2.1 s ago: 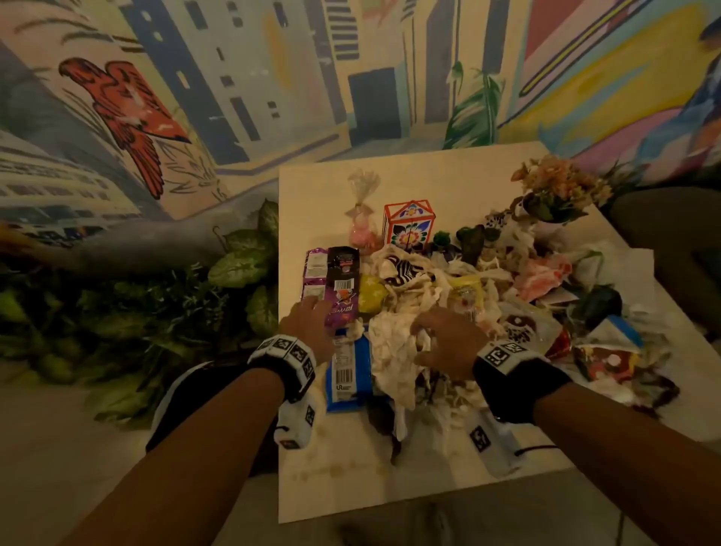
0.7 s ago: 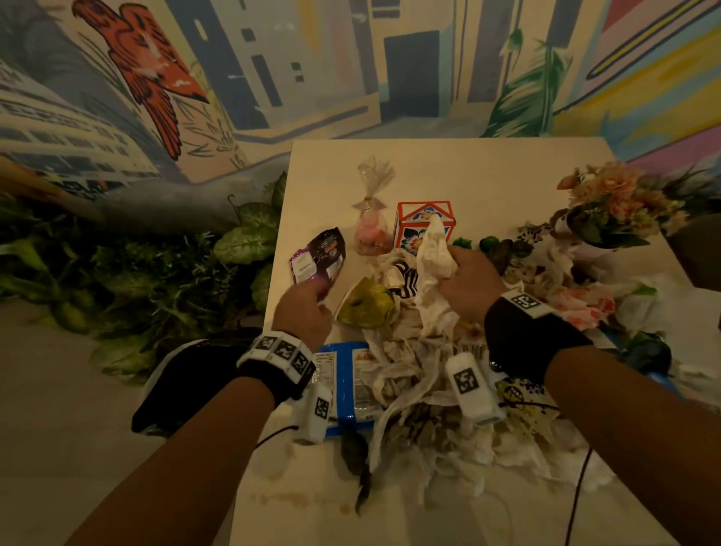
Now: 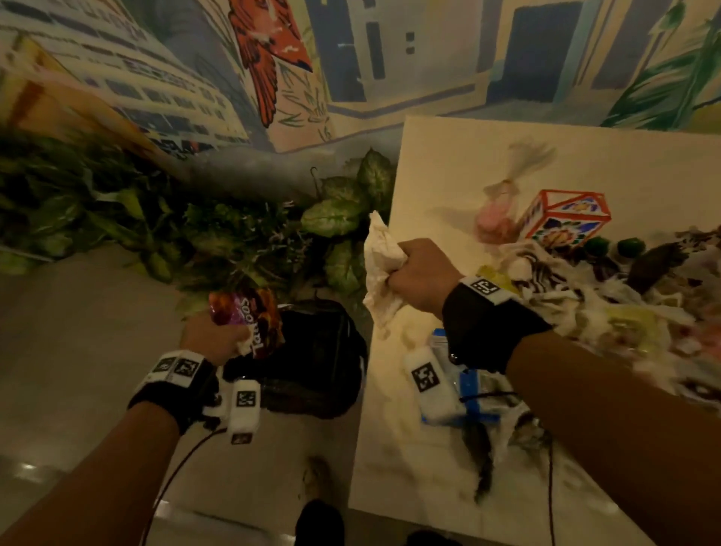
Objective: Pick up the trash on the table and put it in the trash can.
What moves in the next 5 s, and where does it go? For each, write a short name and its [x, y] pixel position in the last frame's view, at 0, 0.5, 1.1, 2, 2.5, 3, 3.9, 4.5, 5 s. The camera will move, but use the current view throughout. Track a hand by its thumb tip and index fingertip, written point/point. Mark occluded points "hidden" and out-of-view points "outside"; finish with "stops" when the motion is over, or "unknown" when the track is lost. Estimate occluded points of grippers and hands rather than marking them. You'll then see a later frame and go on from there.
purple snack wrapper: [248, 319] [264, 339] [308, 331] stops
crumpled white napkin: [381, 270] [302, 337] [301, 355] stops
yellow-green wrapper with tissue: [492, 278] [492, 278] [492, 278] [492, 278] hidden hidden [506, 296] [513, 249] [495, 229]
bunch of white tissue strips: hidden hidden hidden [582, 322] [585, 323] [543, 323] [562, 338] [684, 290] outside
left hand: [248, 330]/[238, 324] [268, 343]/[258, 341] [234, 355]/[236, 355] [487, 300]/[484, 258] [515, 318]/[536, 260] [530, 321]/[541, 292] [521, 288]/[517, 280] [517, 250]/[513, 233] [507, 227]/[495, 205]
right hand: [390, 282]/[377, 278] [293, 325]/[292, 333] [289, 331]/[300, 328] [594, 302]/[593, 292] [592, 339]/[591, 301] [558, 344]/[552, 313] [584, 350]/[582, 336] [711, 311]/outside outside

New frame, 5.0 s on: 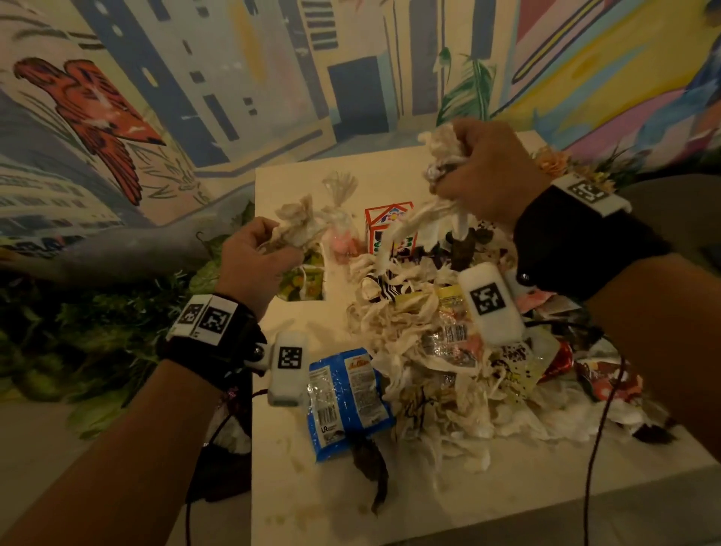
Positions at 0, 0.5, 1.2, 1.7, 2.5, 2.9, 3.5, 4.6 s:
yellow-green wrapper with tissue: [301, 257] [129, 317] [161, 416] [162, 421] hidden hidden hidden hidden
bunch of white tissue strips: [439, 175] [247, 249] [217, 387] [208, 426] stops
blue snack packet: [347, 402] [347, 402] [347, 402] [347, 402] [347, 402] [349, 388] [344, 373] [373, 333]
dark peel scrap: [372, 466] [372, 466] [372, 466] [372, 466] [372, 466] [372, 466] [368, 449] hidden
brown-stained tissue wad: [419, 405] [419, 405] [419, 405] [419, 405] [419, 405] [419, 405] [413, 374] [489, 264]
left hand: [305, 254]/[295, 237] [130, 314]/[116, 307] [153, 416]/[153, 412] [129, 418]/[128, 413] [291, 333]/[289, 317] [388, 467]/[369, 368] [362, 416]/[366, 367] [376, 356]/[383, 327]
right hand: [427, 181]/[446, 167] [222, 263]/[215, 249] [179, 388]/[193, 375] [176, 402]/[196, 378] [363, 330]/[365, 314] [436, 417]/[406, 352] [418, 392]/[407, 342] [477, 292]/[495, 256]

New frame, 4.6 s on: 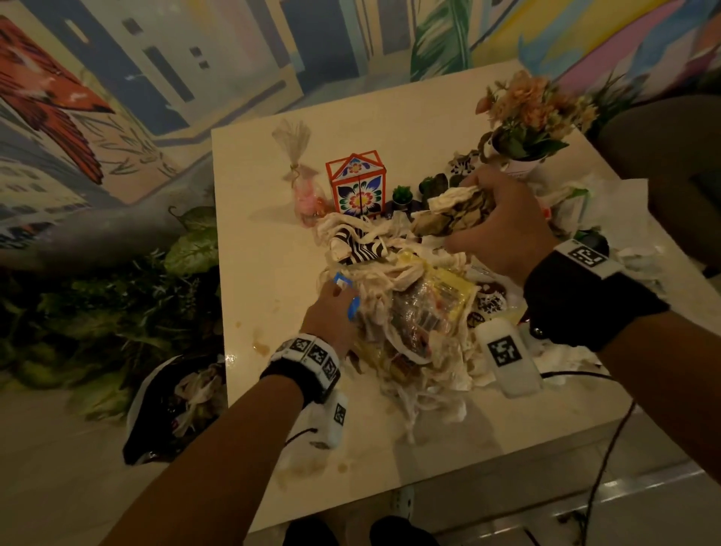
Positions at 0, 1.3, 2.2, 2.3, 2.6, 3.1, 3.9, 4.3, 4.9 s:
blue snack packet: [347, 296] [253, 230] [136, 392] [152, 392] [177, 395] [186, 399] hidden hidden hidden
brown-stained tissue wad: [453, 211] [414, 223] [175, 364] [186, 374] [204, 392] [204, 381] hidden hidden hidden
zebra-striped wrapper with tissue: [359, 245] [359, 245] [359, 245] [359, 245] [359, 245] [359, 245] [359, 245] [360, 242] [374, 240]
clear yellow-edged snack bag: [422, 315] [422, 315] [422, 315] [422, 315] [422, 315] [422, 315] [422, 315] [422, 315] [386, 333]
left hand: [348, 319]/[354, 289] [255, 223]/[242, 207] [121, 390]/[121, 386] [136, 395]/[139, 386] [164, 398]/[156, 382] [162, 411]/[169, 399] [235, 273]/[234, 267] [351, 260]/[340, 219] [381, 255]/[368, 245]
right hand: [439, 242]/[456, 200] [403, 256]/[403, 210] [145, 384]/[144, 358] [155, 394]/[155, 371] [175, 405]/[179, 381] [167, 401]/[183, 373] [327, 285]/[331, 273] [436, 293]/[444, 252] [404, 318]/[410, 263]

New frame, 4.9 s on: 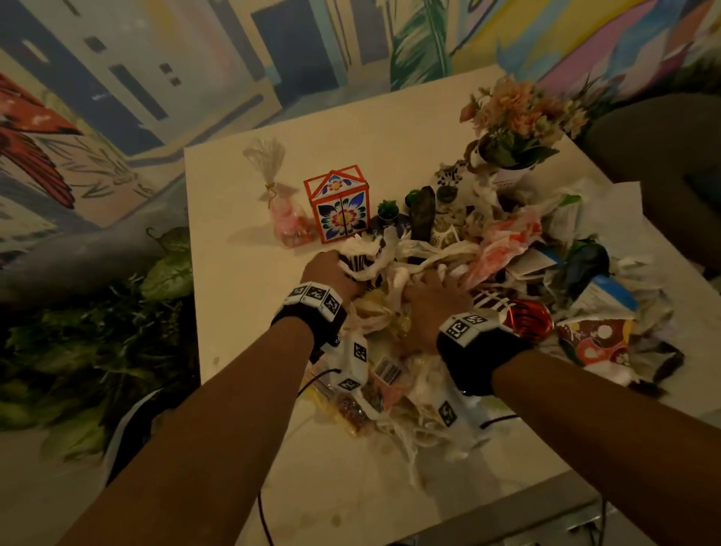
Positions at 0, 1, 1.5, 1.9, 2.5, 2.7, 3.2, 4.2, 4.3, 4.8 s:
zebra-striped wrapper with tissue: [360, 259] [334, 206] [316, 193] [256, 170] [82, 223] [27, 298] [65, 397] hidden hidden hidden
clear yellow-edged snack bag: [377, 366] [434, 252] [424, 223] [386, 185] [289, 196] [195, 242] [53, 367] [160, 430] [154, 437] [168, 437]
left hand: [368, 276]/[354, 265] [344, 232]/[330, 204] [330, 224]/[313, 196] [278, 197]/[257, 171] [96, 255]/[84, 221] [30, 320]/[9, 294] [45, 421]/[36, 406] [111, 456]/[116, 447] [103, 459]/[111, 449] [97, 403]/[103, 399]
right hand: [396, 345]/[400, 283] [444, 231]/[452, 189] [426, 200]/[445, 163] [416, 151]/[440, 133] [313, 152]/[345, 129] [213, 206]/[220, 190] [70, 339]/[73, 333] [174, 424]/[189, 414] [172, 431]/[191, 423] [114, 419]/[124, 406]

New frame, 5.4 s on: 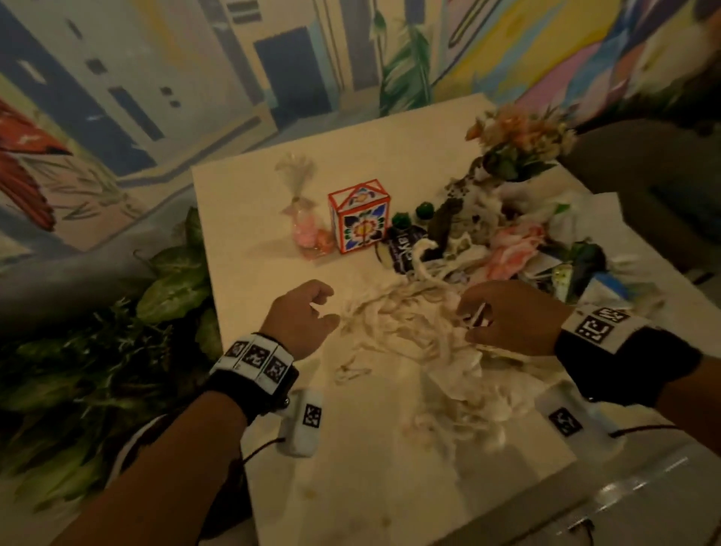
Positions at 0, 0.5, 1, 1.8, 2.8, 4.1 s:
bunch of torn white tissue: [400, 321] [431, 317] [411, 305] [397, 243] [250, 219] [144, 451]
large wad of white tissue: [462, 400] [470, 403] [451, 394] [490, 292] [442, 253] [182, 440]
left hand: [339, 315]/[333, 294] [470, 326]/[419, 280] [401, 302]/[397, 300] [411, 253]/[420, 241] [268, 220]/[273, 191] [136, 452]/[140, 447]
right hand: [461, 335]/[455, 315] [489, 464]/[463, 367] [446, 399]/[423, 361] [484, 280]/[467, 257] [425, 244]/[411, 222] [178, 441]/[191, 426]

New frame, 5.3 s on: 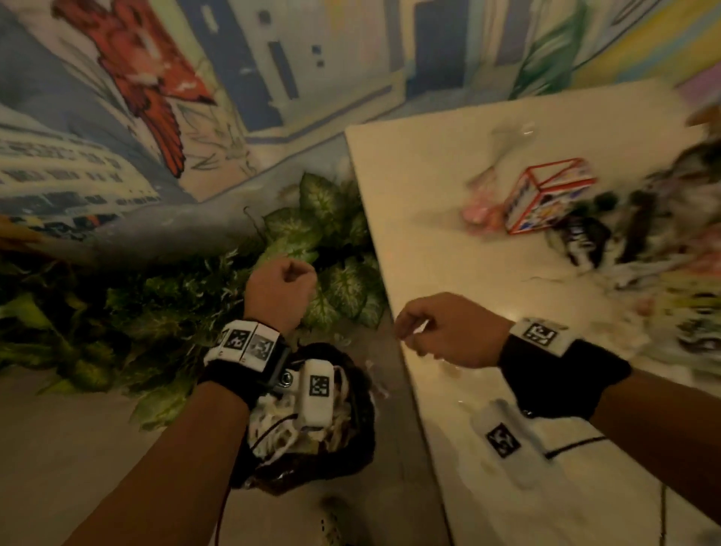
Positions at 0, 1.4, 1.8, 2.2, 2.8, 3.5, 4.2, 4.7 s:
yellow and white printed wrapper: outside outside outside outside outside outside outside [444, 316]
red foil wrapper with tissue: hidden hidden hidden hidden outside outside outside [661, 245]
red and white patterned paper: hidden outside outside outside [719, 267] outside outside hidden
left hand: [313, 275]/[316, 278] [698, 420]/[634, 316] [638, 327]/[624, 315] outside/[694, 315] [619, 326]/[629, 311] [644, 308]/[662, 298] [665, 247]/[695, 215] [351, 313]/[348, 303]
right hand: [411, 340]/[397, 339] outside outside/[704, 286] outside/[697, 289] [712, 351]/[681, 301] outside outside [581, 227]/[590, 222]

